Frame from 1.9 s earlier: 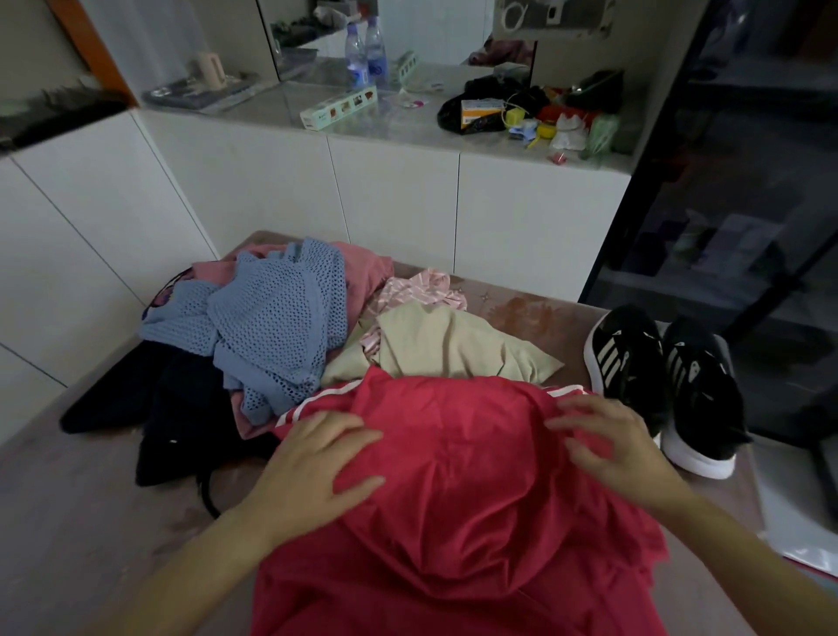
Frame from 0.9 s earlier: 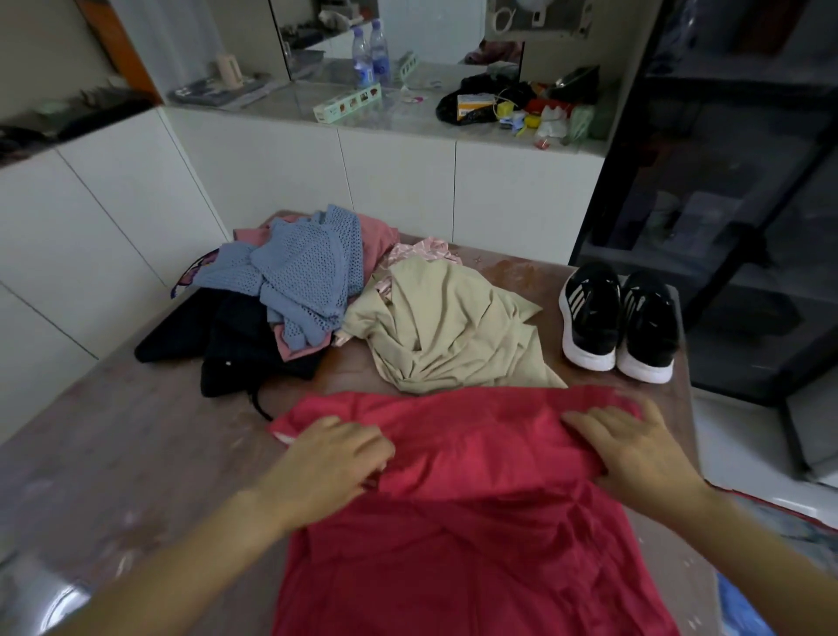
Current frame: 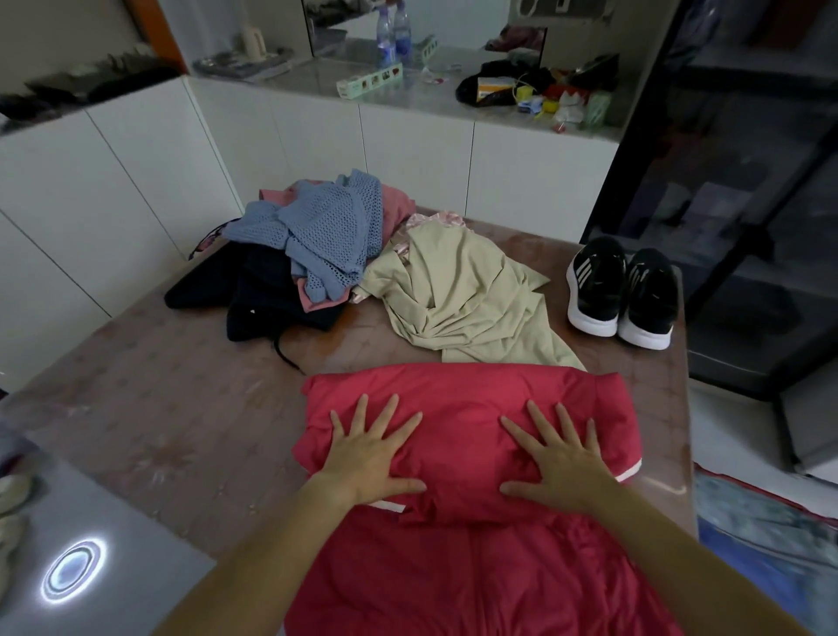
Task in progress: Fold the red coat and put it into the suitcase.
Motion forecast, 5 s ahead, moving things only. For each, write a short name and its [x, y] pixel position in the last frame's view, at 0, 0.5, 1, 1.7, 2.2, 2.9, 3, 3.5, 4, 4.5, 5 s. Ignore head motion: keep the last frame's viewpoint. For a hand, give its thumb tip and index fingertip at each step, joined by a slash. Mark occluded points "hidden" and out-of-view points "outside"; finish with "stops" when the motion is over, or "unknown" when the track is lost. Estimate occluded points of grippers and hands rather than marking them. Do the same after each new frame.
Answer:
red coat: [471, 496] [474, 485] [475, 434] [474, 488] [473, 490] [469, 491] [474, 490] [471, 492] [514, 476] [567, 492] [569, 490]
left hand: [428, 488]/[419, 410] [377, 397]/[364, 361] [369, 315]/[359, 311] [371, 537]/[354, 504] [437, 513]/[421, 438] [351, 458]/[312, 418] [350, 461]/[316, 408] [341, 446]/[336, 433] [435, 417]/[403, 347] [563, 461]/[525, 376] [606, 509]/[590, 418]
right hand: [502, 487]/[504, 414] [540, 403]/[540, 352] [564, 333]/[578, 332] [573, 567]/[581, 511] [502, 524]/[516, 439] [432, 490]/[450, 417] [425, 489]/[445, 423] [436, 509]/[455, 459] [462, 482]/[459, 449] [547, 444]/[554, 443] [593, 452]/[606, 408]

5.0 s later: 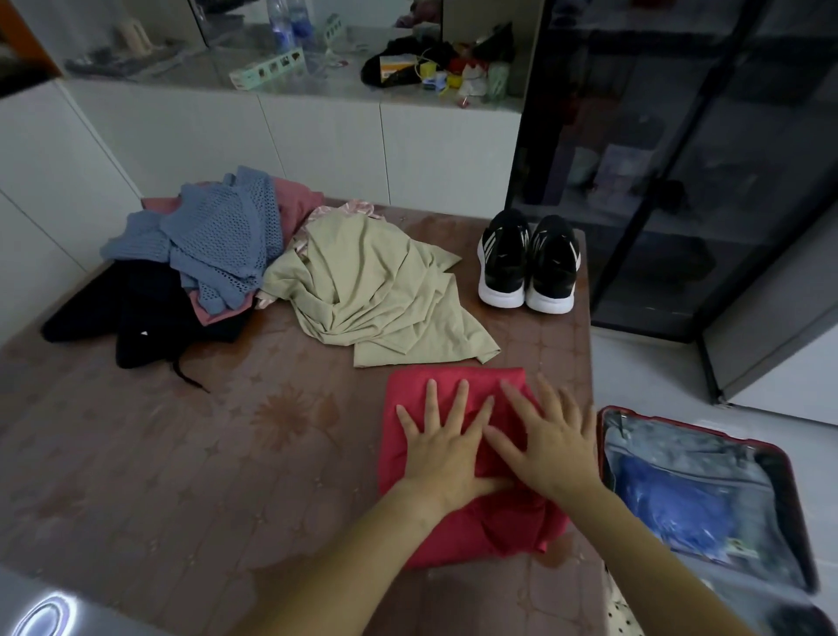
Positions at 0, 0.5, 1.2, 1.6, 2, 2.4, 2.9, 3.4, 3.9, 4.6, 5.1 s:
red coat: [474, 466] [476, 463] [463, 495] [495, 555] outside outside outside outside [749, 633] [734, 629] [740, 630]
left hand: [510, 478]/[491, 392] [510, 484]/[489, 400] [429, 454]/[385, 432] [464, 497]/[412, 440] [571, 600]/[580, 523] outside outside outside/[815, 631] [740, 609]/[764, 610] outside/[715, 625] outside/[728, 615]
right hand: [489, 426]/[505, 380] [497, 437]/[507, 394] [494, 451]/[534, 454] [542, 513]/[564, 526] outside/[793, 614] outside outside outside [735, 635]/[766, 627] outside/[740, 612] outside/[747, 618]

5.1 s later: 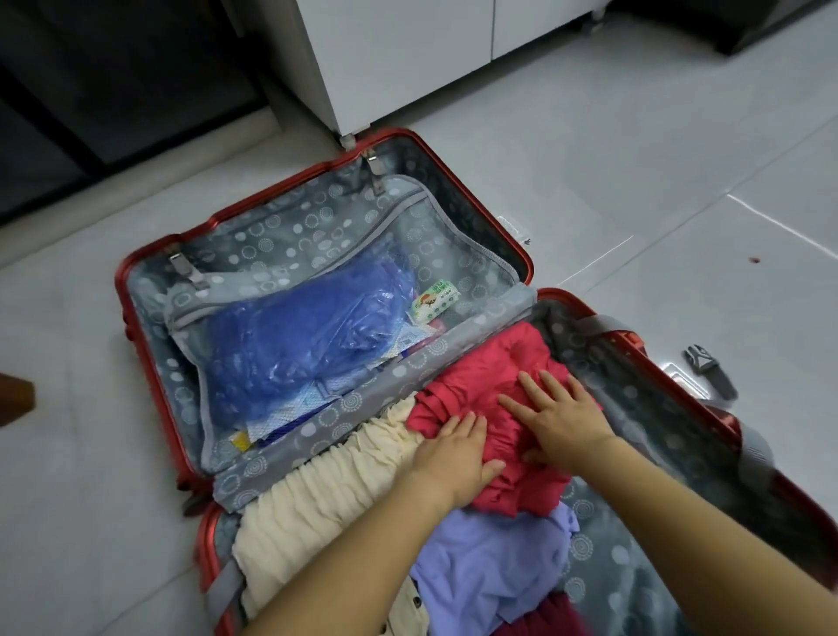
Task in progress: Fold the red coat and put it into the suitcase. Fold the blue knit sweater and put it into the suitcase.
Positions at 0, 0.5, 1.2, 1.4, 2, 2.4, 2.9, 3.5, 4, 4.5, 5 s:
red coat: [495, 417] [454, 429] stops
left hand: [500, 459]/[479, 408] outside/[38, 325] unknown

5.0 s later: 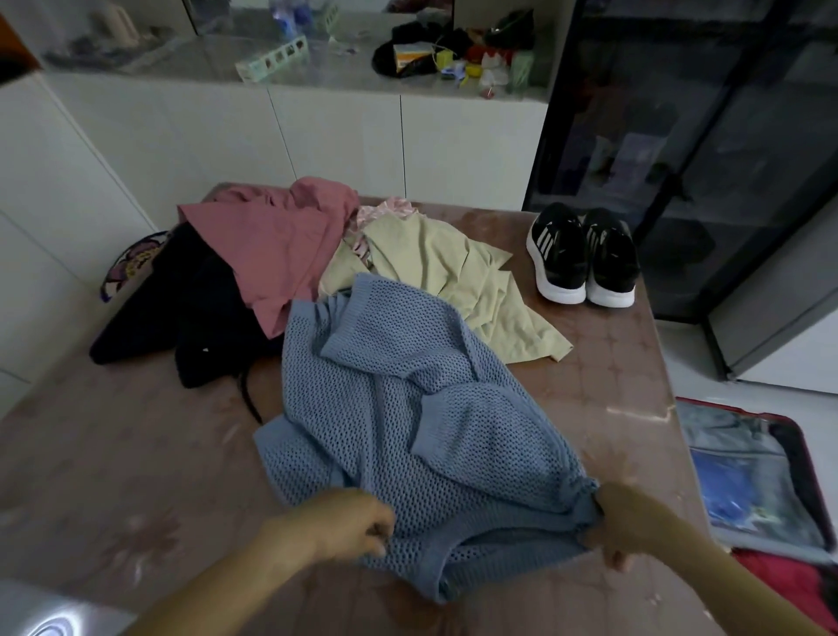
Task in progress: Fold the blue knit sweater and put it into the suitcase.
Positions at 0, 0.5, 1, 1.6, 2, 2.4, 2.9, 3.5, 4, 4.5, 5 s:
blue knit sweater: [419, 433] [427, 434] [463, 436] [477, 466] [496, 500] [479, 487] [492, 409] [488, 425] [482, 434] [482, 426] [488, 432]
left hand: [388, 547]/[389, 536] [371, 449]/[359, 403] [378, 452]/[379, 413] [360, 532]/[366, 504] [421, 480]/[418, 462] [384, 385]/[378, 368] [404, 252]/[395, 250] [358, 318]/[375, 312] [395, 330]/[402, 307] [404, 302]/[398, 297] [436, 406]/[427, 372]
right hand: [586, 545]/[604, 549] [610, 478]/[620, 480] [536, 427]/[547, 403] [606, 625]/[573, 616] [583, 537]/[581, 532] [560, 437]/[561, 439] [674, 281]/[667, 281] [623, 403]/[614, 398] [589, 403]/[591, 397] [598, 351]/[607, 353] [563, 422]/[575, 400]

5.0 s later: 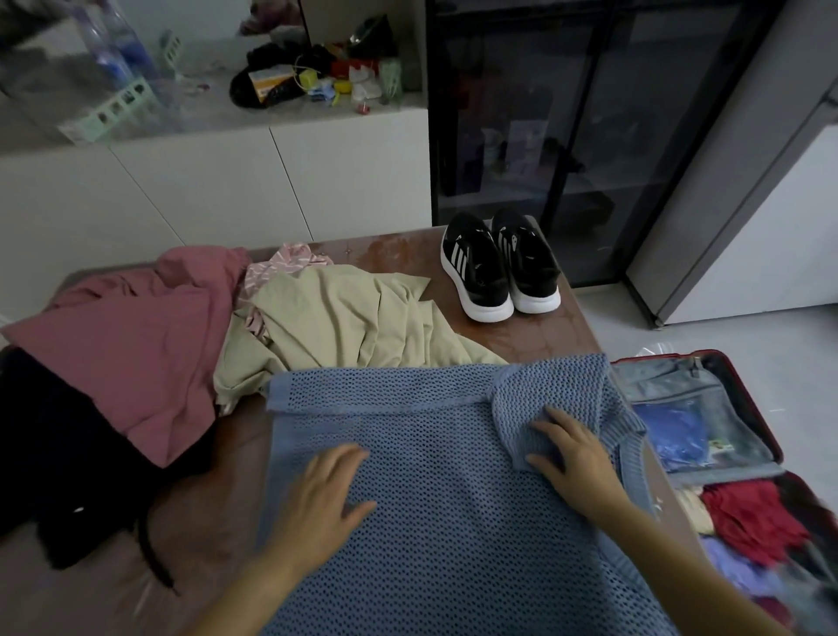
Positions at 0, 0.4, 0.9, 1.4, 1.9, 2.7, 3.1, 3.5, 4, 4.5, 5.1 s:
blue knit sweater: [452, 498] [447, 544] [448, 543] [449, 520] [452, 517] [464, 518] [464, 519] [475, 540] [478, 547] [482, 547] [514, 555]
left hand: [384, 497]/[367, 448] outside/[359, 631] outside [360, 578]/[350, 551] [514, 574]/[493, 549] [368, 568]/[352, 552] outside/[361, 597] outside [290, 468]/[295, 429] [304, 426]/[297, 422] [388, 399]/[371, 408]
right hand: [527, 456]/[532, 425] outside/[585, 629] outside [570, 581]/[578, 545] outside/[666, 631] [583, 564]/[587, 511] outside/[585, 607] outside outside outside outside/[442, 635]

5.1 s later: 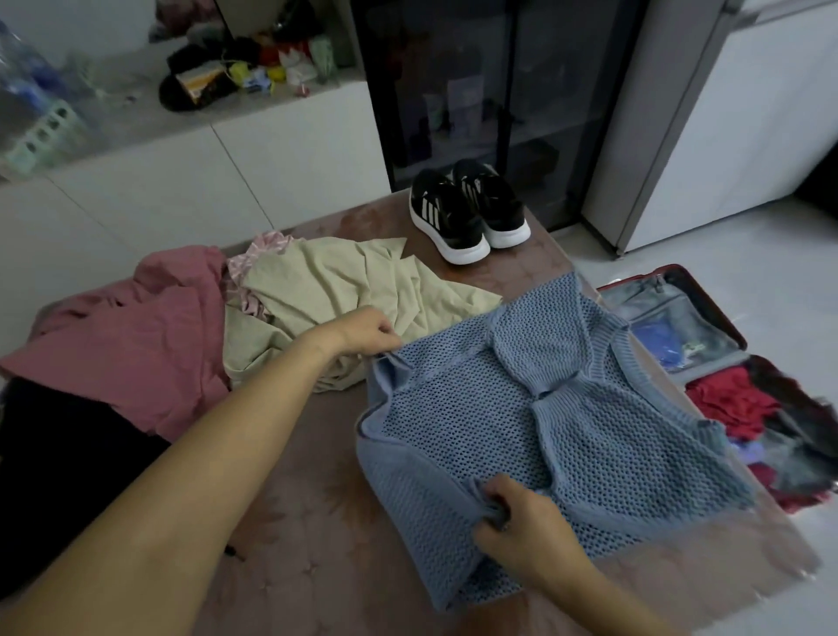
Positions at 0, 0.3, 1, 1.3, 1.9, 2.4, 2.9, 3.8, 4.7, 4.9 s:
blue knit sweater: [537, 439] [546, 436] [544, 433] [546, 437] [554, 431] [542, 456] [563, 442] [508, 435] [585, 475] [604, 480]
left hand: [395, 344]/[381, 354] [426, 353]/[430, 349] [445, 345]/[437, 315] [431, 398]/[434, 355] [398, 370]/[432, 361] [410, 370]/[412, 363] [549, 311]/[531, 278] [449, 347]/[427, 332] [602, 558]/[608, 489] [607, 533]/[582, 450]
right hand: [479, 525]/[492, 517] [549, 503]/[560, 500] [561, 493]/[575, 486] [561, 491]/[583, 504] [492, 597]/[493, 551] [574, 582]/[570, 565] [680, 516]/[682, 504] [626, 481]/[632, 442] [648, 490]/[695, 450] [646, 443]/[680, 415]

